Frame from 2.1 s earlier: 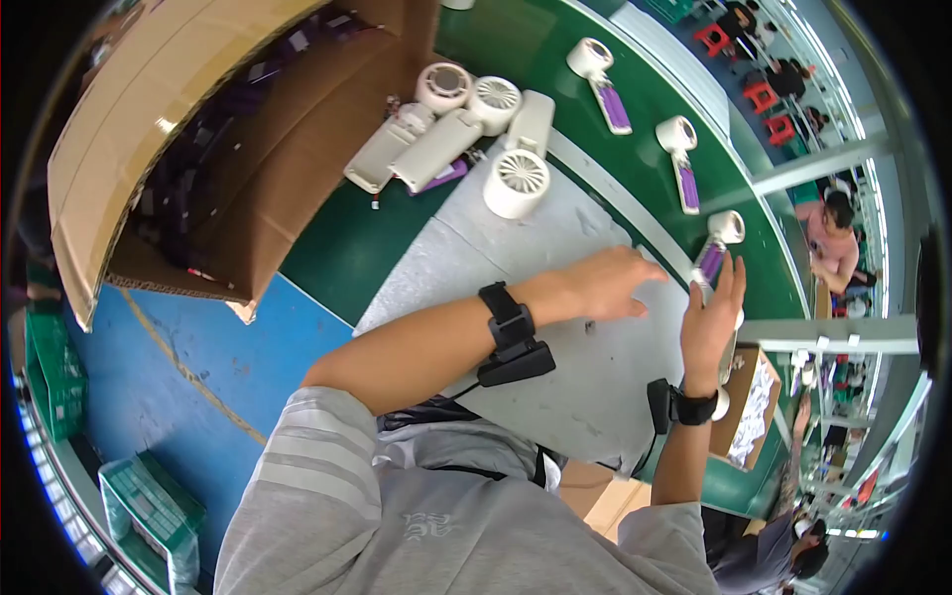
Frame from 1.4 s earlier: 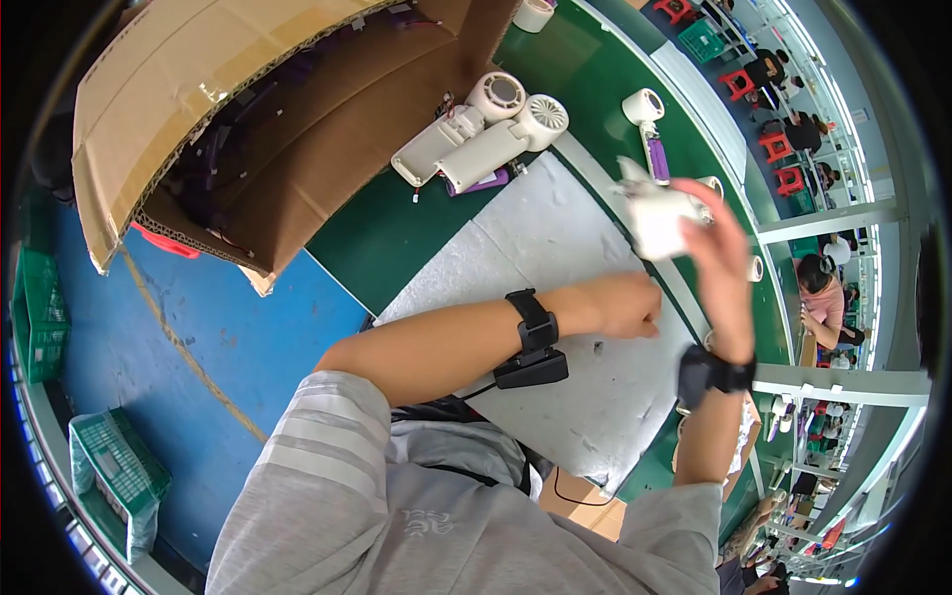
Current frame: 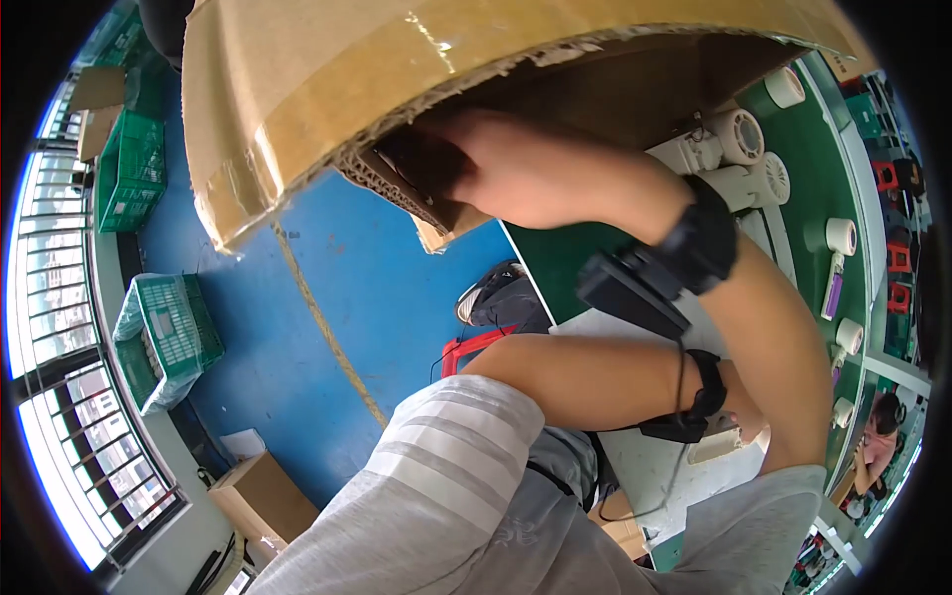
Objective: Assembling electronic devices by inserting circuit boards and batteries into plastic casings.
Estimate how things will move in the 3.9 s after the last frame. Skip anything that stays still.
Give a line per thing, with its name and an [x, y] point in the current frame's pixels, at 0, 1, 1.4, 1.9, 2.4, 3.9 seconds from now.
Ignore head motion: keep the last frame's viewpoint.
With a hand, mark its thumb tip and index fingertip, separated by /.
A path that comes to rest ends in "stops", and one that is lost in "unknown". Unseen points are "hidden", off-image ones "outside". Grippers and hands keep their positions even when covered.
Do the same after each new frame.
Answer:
purple battery pack: hidden [838, 505] [733, 507] [727, 471] [722, 467] [727, 472]
small green circuit board: hidden hidden [744, 422] [727, 434] [719, 429] hidden
left hand: [748, 431]/[771, 417] [729, 441]/[734, 432] [723, 440]/[735, 422] [715, 452]/[737, 435] [720, 419]/[728, 429] [742, 450]/[735, 441]
right hand: [435, 189]/[400, 162] [838, 531]/[866, 502] [762, 510]/[762, 496] [720, 442]/[731, 441] [708, 448]/[718, 449] [724, 448]/[731, 445]

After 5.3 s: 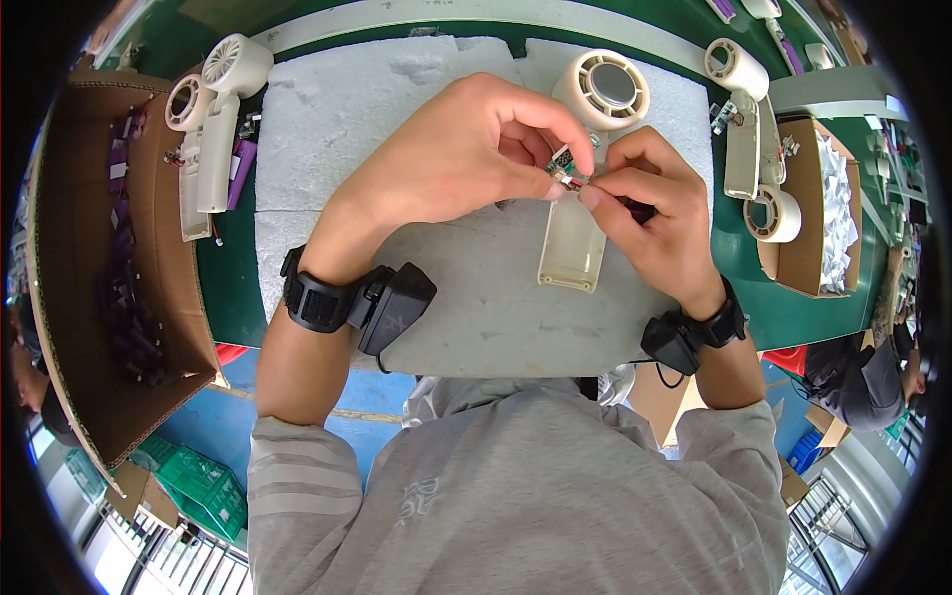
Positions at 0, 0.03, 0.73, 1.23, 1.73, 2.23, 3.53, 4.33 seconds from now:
small green circuit board: [565, 168] [565, 168] [586, 156] [592, 151] [596, 159] [591, 164] [592, 171] [587, 173]
left hand: [551, 196]/[581, 173] [551, 196]/[580, 173] [559, 178]/[602, 142] [564, 171]/[575, 141] [560, 179]/[576, 153] [556, 175]/[572, 154] [551, 177]/[591, 153] [553, 172]/[597, 159]
right hand: [588, 200]/[590, 190] [589, 201]/[591, 190] [590, 181]/[599, 147] [590, 176]/[604, 131] [593, 176]/[602, 133] [586, 180]/[601, 143] [592, 183]/[604, 157] [605, 173]/[622, 164]

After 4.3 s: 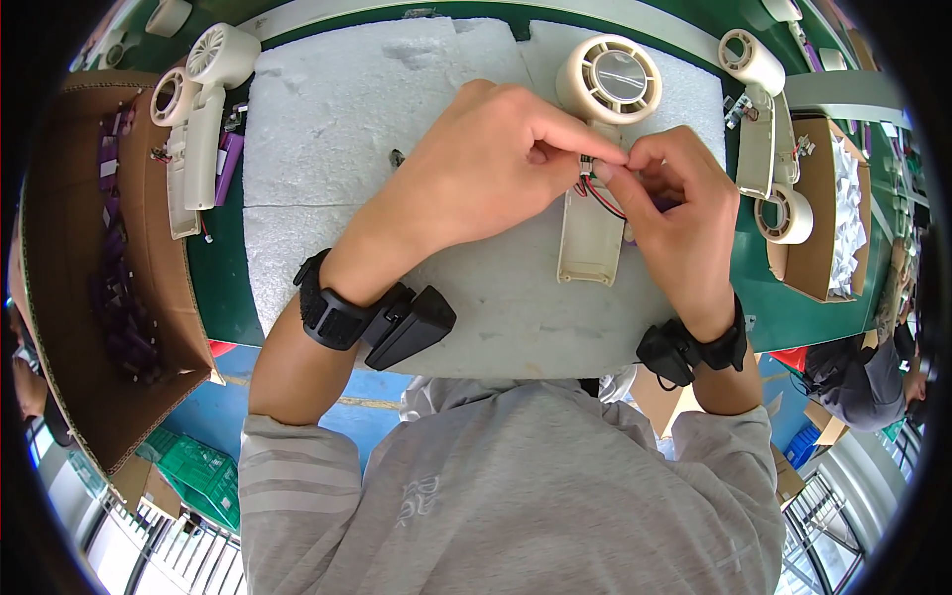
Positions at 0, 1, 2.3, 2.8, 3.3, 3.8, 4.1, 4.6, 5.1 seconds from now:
white handheld fan casing: [602, 158] [597, 143] [587, 131] [585, 134] [593, 134] [580, 121] [577, 127] stops
purple battery pack: [654, 207] [651, 203] [653, 199] [650, 200] [657, 204] [650, 222] [650, 232] [606, 254] [585, 220]
small green circuit board: [593, 165] [596, 157] [596, 150] [593, 153] [592, 150] [576, 129] [577, 128] [577, 130] [590, 134]
left hand: [558, 163]/[604, 150] [574, 180]/[613, 154] [565, 167]/[609, 145] [561, 165]/[608, 141] [570, 166]/[612, 140] [554, 146]/[592, 111] [566, 154]/[591, 113] [565, 152]/[590, 114] [561, 140]/[595, 110]
right hand: [613, 165]/[632, 156] [668, 225]/[681, 216] [673, 222]/[672, 215] [673, 215]/[683, 208] [834, 198]/[844, 172] [636, 231]/[608, 141] [679, 303]/[610, 150] [608, 280]/[593, 189] [580, 270]/[582, 180]

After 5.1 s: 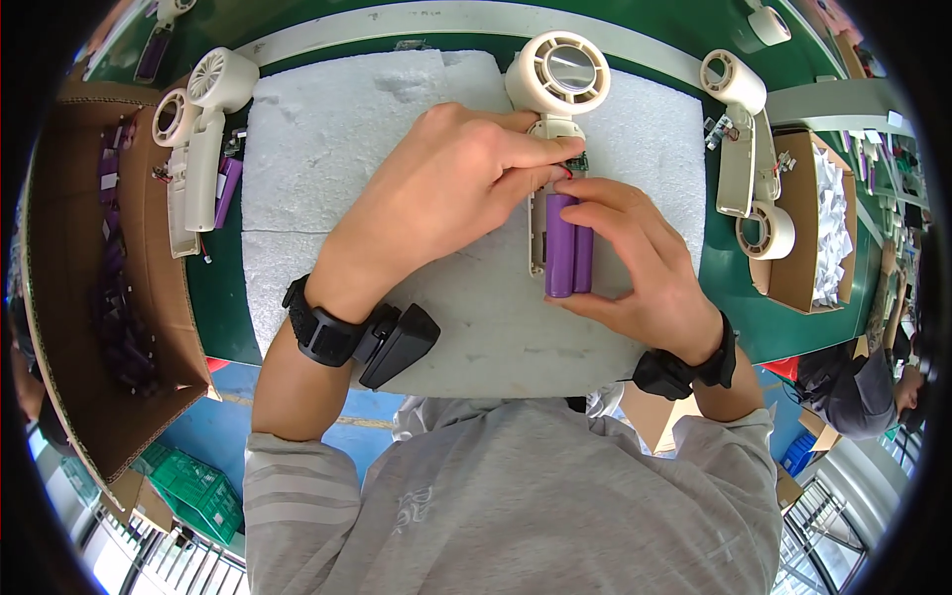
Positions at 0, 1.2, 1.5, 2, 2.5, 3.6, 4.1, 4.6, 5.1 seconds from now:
white handheld fan casing: [558, 155] [551, 155] [553, 154] [556, 150] [553, 143] outside stops
white handheld fan casing: hidden hidden hidden hidden hidden outside outside [715, 184] [728, 180]
purple battery pack: [568, 245] [561, 222] [562, 219] [564, 215] [559, 209] outside stops
small green circuit board: [571, 164] [559, 161] [561, 157] [568, 153] [560, 147] hidden hidden hidden hidden
left hand: [543, 170]/[576, 140] [551, 199]/[569, 149] [550, 215]/[575, 148] [549, 210]/[572, 147] [559, 193]/[577, 125] [523, 146]/[534, 115] [518, 136]/[529, 106] [528, 131]/[539, 102] [535, 120]/[547, 94]
right hand: [563, 294]/[562, 209] [564, 266]/[583, 199] [559, 274]/[580, 164] [560, 268]/[565, 177] [564, 253]/[566, 165] outside outside [705, 127]/[737, 124] outside

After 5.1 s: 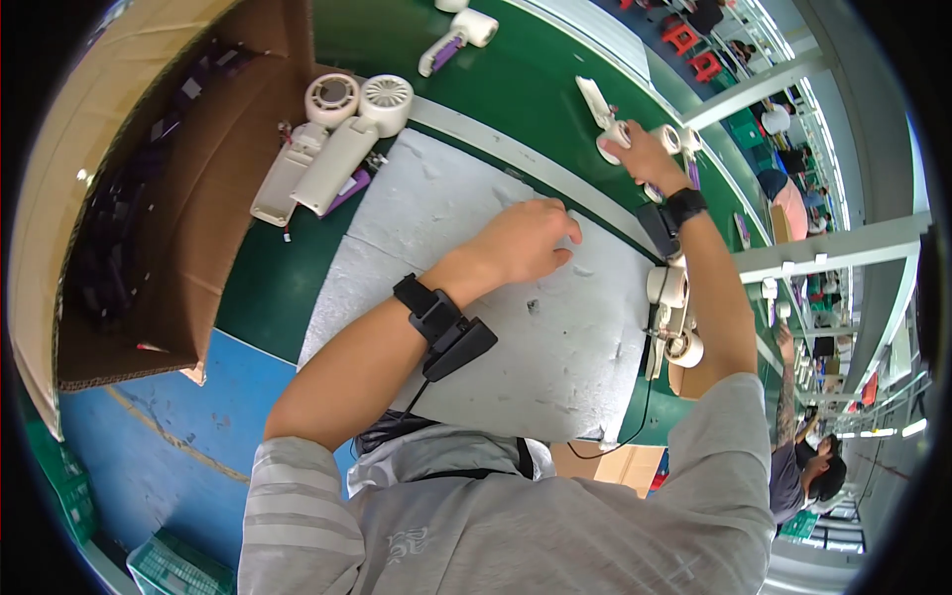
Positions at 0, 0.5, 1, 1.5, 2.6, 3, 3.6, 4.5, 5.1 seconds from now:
white handheld fan casing: [607, 123] [540, 293] [524, 340] hidden [522, 309] [597, 291] [599, 288] [592, 284] [588, 284]
purple battery pack: hidden hidden hidden hidden [790, 265] [622, 329] [700, 410] [602, 317] [587, 324]
small green circuit board: hidden hidden hidden hidden hidden [559, 267] [550, 281] [547, 279] [554, 290]
left hand: [558, 255]/[569, 241] [601, 192]/[576, 201] [591, 296]/[593, 278] [606, 259]/[613, 251] [575, 287]/[579, 275] [562, 295]/[560, 286] [558, 303]/[556, 286] [548, 295]/[560, 283] [545, 295]/[564, 290]
right hand: [605, 141]/[628, 133] [627, 249]/[598, 221] [415, 269]/[370, 230] [152, 309]/[130, 304] [811, 198]/[815, 177] [628, 285]/[631, 269] [687, 437]/[697, 392] [564, 308]/[581, 298] [556, 311]/[572, 294]

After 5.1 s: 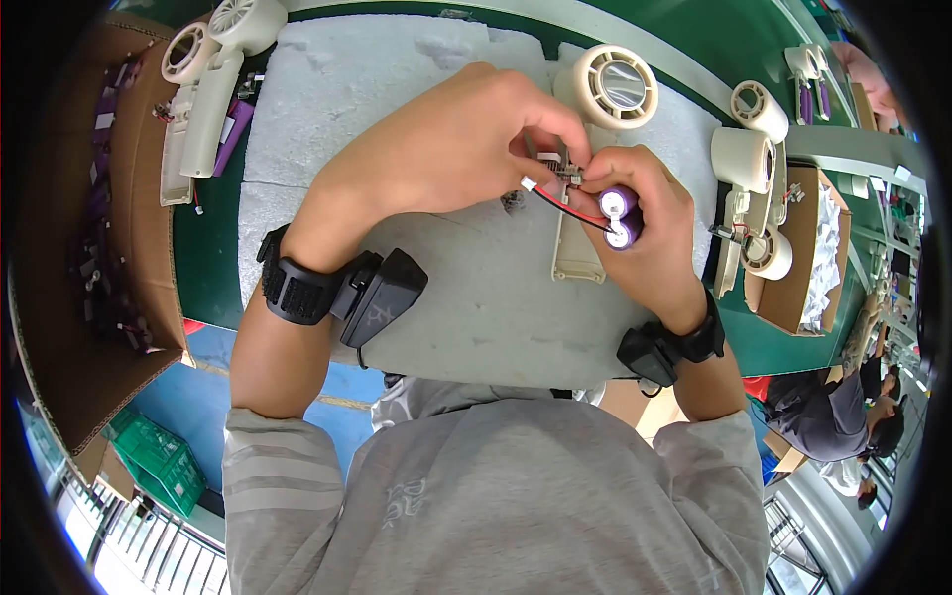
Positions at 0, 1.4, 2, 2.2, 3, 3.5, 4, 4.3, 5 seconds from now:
purple battery pack: [620, 217] [664, 215] [636, 211] [644, 214] [629, 210] [632, 212] [636, 220] [637, 200] [647, 190]
small green circuit board: [559, 167] [551, 145] [548, 141] [550, 141] [565, 132] [569, 133] [578, 138] [593, 159] [607, 156]
left hand: [544, 178]/[574, 167] [565, 179]/[559, 154] [554, 175]/[555, 156] [564, 181]/[559, 156] [556, 169]/[584, 132] [555, 168]/[574, 128] [555, 171]/[585, 134] [568, 168]/[603, 130] [573, 167]/[592, 142]
right hand: [573, 197]/[588, 172] [610, 174]/[612, 158] [586, 179]/[588, 164] [586, 184]/[589, 169] [582, 184]/[585, 175] [584, 183]/[585, 171] [588, 185]/[592, 172] [590, 170]/[617, 145] [589, 168]/[618, 131]

